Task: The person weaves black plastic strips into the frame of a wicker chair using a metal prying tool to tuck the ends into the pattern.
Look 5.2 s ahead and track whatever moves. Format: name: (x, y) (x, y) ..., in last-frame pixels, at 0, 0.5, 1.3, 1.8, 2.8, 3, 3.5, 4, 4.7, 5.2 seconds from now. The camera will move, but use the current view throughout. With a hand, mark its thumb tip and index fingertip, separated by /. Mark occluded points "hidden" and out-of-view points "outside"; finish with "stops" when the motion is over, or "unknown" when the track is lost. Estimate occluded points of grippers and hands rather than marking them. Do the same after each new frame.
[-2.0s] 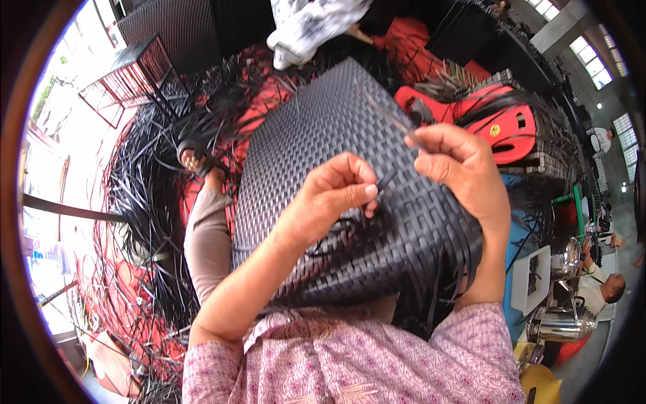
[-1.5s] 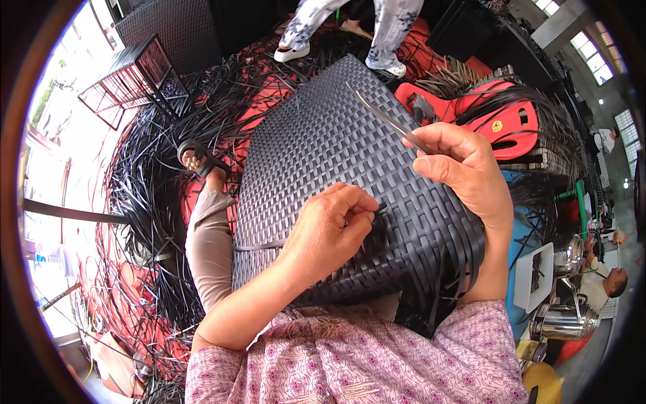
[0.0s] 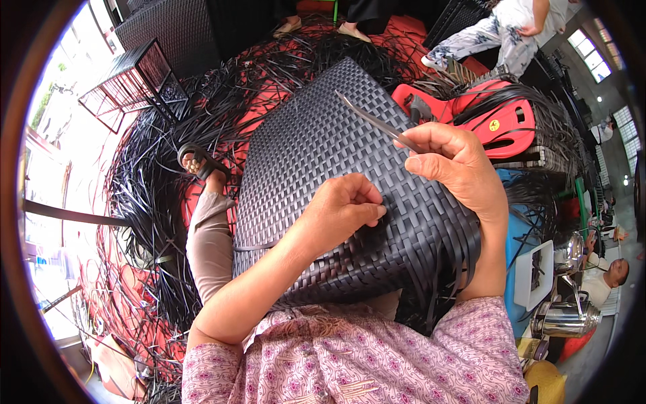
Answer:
black plastic weaving strip: (382, 210) (386, 208) (389, 217) (391, 217) (400, 196) (400, 196) (399, 194) (401, 203) (376, 217) (381, 207)
left hand: (379, 211)/(375, 205) (389, 212)/(381, 208) (384, 217)/(377, 213) (384, 222)/(383, 215) (402, 202)/(402, 189) (400, 205)/(400, 192) (401, 202)/(397, 190) (399, 205)/(399, 192) (365, 220)/(355, 213) (379, 210)/(369, 207)

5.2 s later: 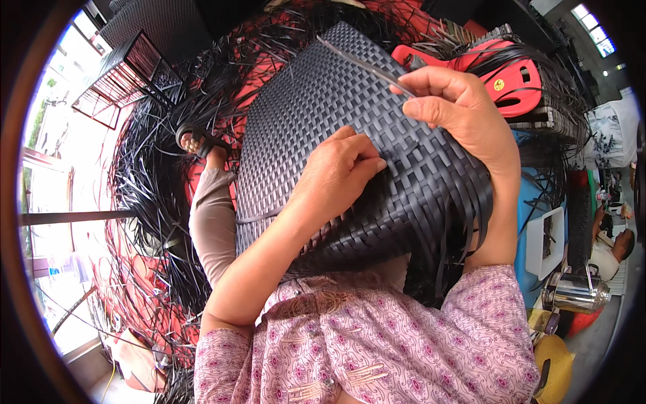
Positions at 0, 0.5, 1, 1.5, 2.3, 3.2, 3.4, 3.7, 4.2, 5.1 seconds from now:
metal prying tool: (384, 75) (388, 77) (414, 45) (451, 30) (441, 33) (433, 38) (431, 39) (429, 40) (422, 42) (418, 52)
black plastic weaving strip: (382, 162) (414, 145) (408, 126) (411, 106) (400, 150) (403, 160) (404, 157) (406, 153) (409, 147) (410, 145)
left hand: (379, 164)/(370, 162) (404, 154)/(415, 136) (409, 111)/(410, 110) (405, 121)/(407, 116) (388, 156)/(383, 153) (397, 164)/(392, 159) (397, 162)/(392, 155) (398, 160)/(396, 153) (409, 152)/(402, 141) (411, 153)/(404, 137)
right hand: (404, 106)/(395, 92) (408, 103)/(398, 89) (427, 77)/(418, 65) (450, 56)/(441, 43) (443, 63)/(432, 49) (436, 67)/(427, 58) (435, 68)/(426, 58) (433, 70)/(426, 60) (430, 74)/(422, 63) (426, 78)/(417, 67)

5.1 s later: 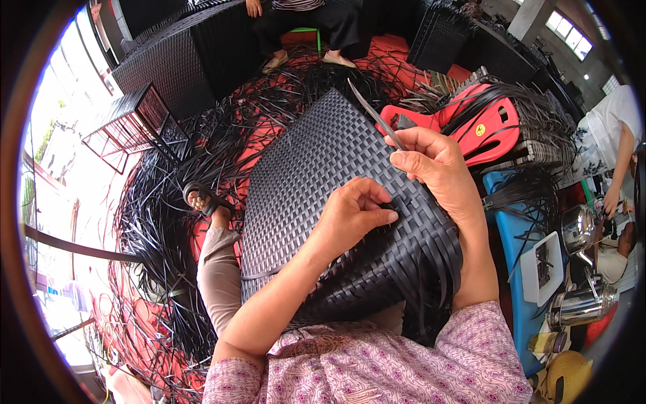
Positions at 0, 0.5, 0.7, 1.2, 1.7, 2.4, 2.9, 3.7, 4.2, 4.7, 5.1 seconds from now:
metal prying tool: (389, 131) (389, 131) (390, 125) (440, 101) (442, 91) (459, 106) (457, 106) (453, 105) stops
black plastic weaving strip: (391, 209) (411, 197) (406, 197) (418, 157) (412, 155) (403, 193) (381, 197) (387, 203) (399, 210) (399, 212) (403, 209)
left hand: (392, 216)/(386, 202) (405, 206)/(408, 192) (405, 205)/(403, 196) (418, 153)/(414, 152) (410, 154)/(418, 145) (417, 191)/(424, 158) (411, 192)/(414, 163) (374, 213)/(383, 197) (381, 216)/(392, 205) (388, 212)/(397, 207) (396, 211)/(399, 202)
right hand: (396, 155)/(390, 143) (397, 156)/(391, 142) (399, 154)/(394, 141) (437, 122)/(430, 111) (441, 109)/(431, 97) (455, 121)/(448, 112) (452, 121)/(446, 112) unknown

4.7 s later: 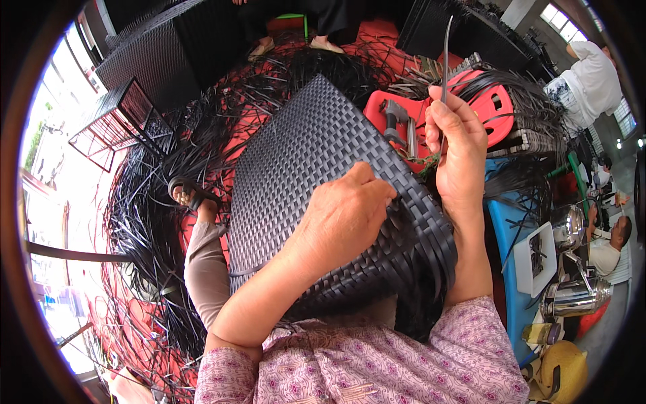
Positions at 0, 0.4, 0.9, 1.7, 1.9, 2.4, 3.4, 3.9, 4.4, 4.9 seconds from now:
black woven wicker chair frame: (318, 172) (318, 172) (318, 172) (318, 172) (318, 172) (318, 172) (318, 172) (304, 219) (318, 212) (328, 209)
metal prying tool: (444, 86) (443, 85) (442, 86) (420, 132) (410, 148) (408, 167) (503, 106) (462, 120) stops
black plastic weaving strip: (392, 200) (395, 195) (397, 190) (403, 190) (407, 185) (409, 199) (327, 238) (323, 246) (328, 223) (333, 216)
left hand: (380, 200)/(389, 194) (388, 198)/(391, 189) (394, 192)/(393, 188) (401, 193)/(393, 191) (402, 193)/(396, 190) (402, 203)/(397, 197) (292, 200)/(305, 203) (312, 261)/(310, 243) (309, 225)/(315, 222) (325, 221)/(323, 213)
right hand: (438, 104)/(429, 91) (438, 104)/(428, 93) (436, 104)/(428, 92) (418, 163)/(420, 158) (415, 176)/(423, 172) (412, 191)/(418, 188) (488, 118)/(484, 126) (455, 150)/(436, 142) (440, 146)/(433, 148) (441, 148)/(433, 149)

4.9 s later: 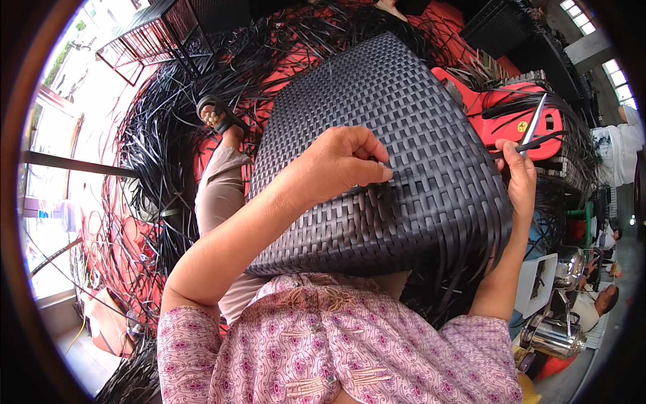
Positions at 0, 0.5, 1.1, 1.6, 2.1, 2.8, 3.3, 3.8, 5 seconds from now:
black woven wicker chair frame: (394, 162) (399, 169) (380, 150) (355, 132) (295, 119) (284, 155) (294, 158) (287, 156) (270, 189)
metal prying tool: (532, 126) (567, 169) (478, 129) (470, 92) (293, 182) (265, 231) (411, 227) (385, 218) (411, 150)
black plastic weaving strip: (386, 172) (381, 184) (357, 198) (542, 123) (336, 176) (429, 257) stops
left hand: (387, 173)/(384, 164) (372, 181)/(385, 164) (353, 263)/(359, 192) (325, 276)/(309, 210) (280, 235)/(280, 218) (266, 150)/(260, 149) (275, 136)/(268, 135) (271, 137)/(258, 141) (245, 142)/(224, 163)
right hand: (507, 142)/(498, 140) (557, 153)/(558, 140) (490, 153)/(464, 151) (442, 135)/(431, 133) (275, 206)/(301, 185) (271, 262)/(283, 230) (392, 238)/(407, 221) (379, 233)/(384, 222) (402, 162)/(397, 168)

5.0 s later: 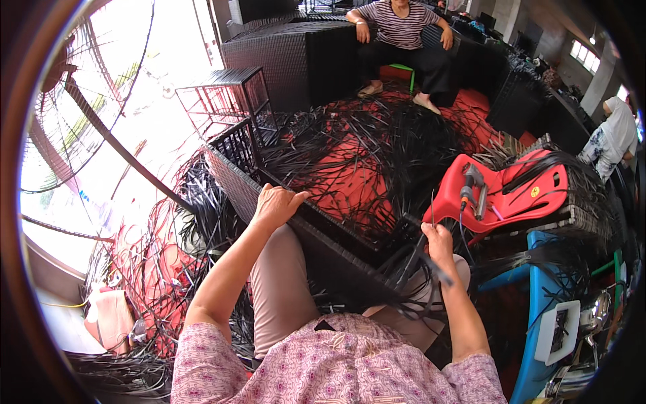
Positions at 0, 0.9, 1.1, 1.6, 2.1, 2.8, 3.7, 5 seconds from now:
black woven wicker chair frame: (318, 237) (316, 237) (324, 242) (332, 245) (315, 234) (323, 238) stops
metal prying tool: (433, 214) (431, 190) (426, 179) (427, 183) (426, 183) (429, 189) (417, 252) (409, 248)
black plastic weaving strip: (436, 271) (436, 271) hidden hidden hidden (390, 309) stops
left hand: (307, 193)/(287, 207) (314, 195)/(298, 203) (311, 195)/(305, 195) (311, 190)/(301, 200) (407, 238)/(400, 215) (388, 301)/(397, 288) stops
right hand: (425, 223)/(422, 231) (425, 198)/(427, 208) (421, 189)/(424, 197) (421, 186)/(425, 195) (421, 188)/(425, 197) (430, 204)/(432, 198) (430, 266)/(431, 251) (415, 259)/(416, 246)

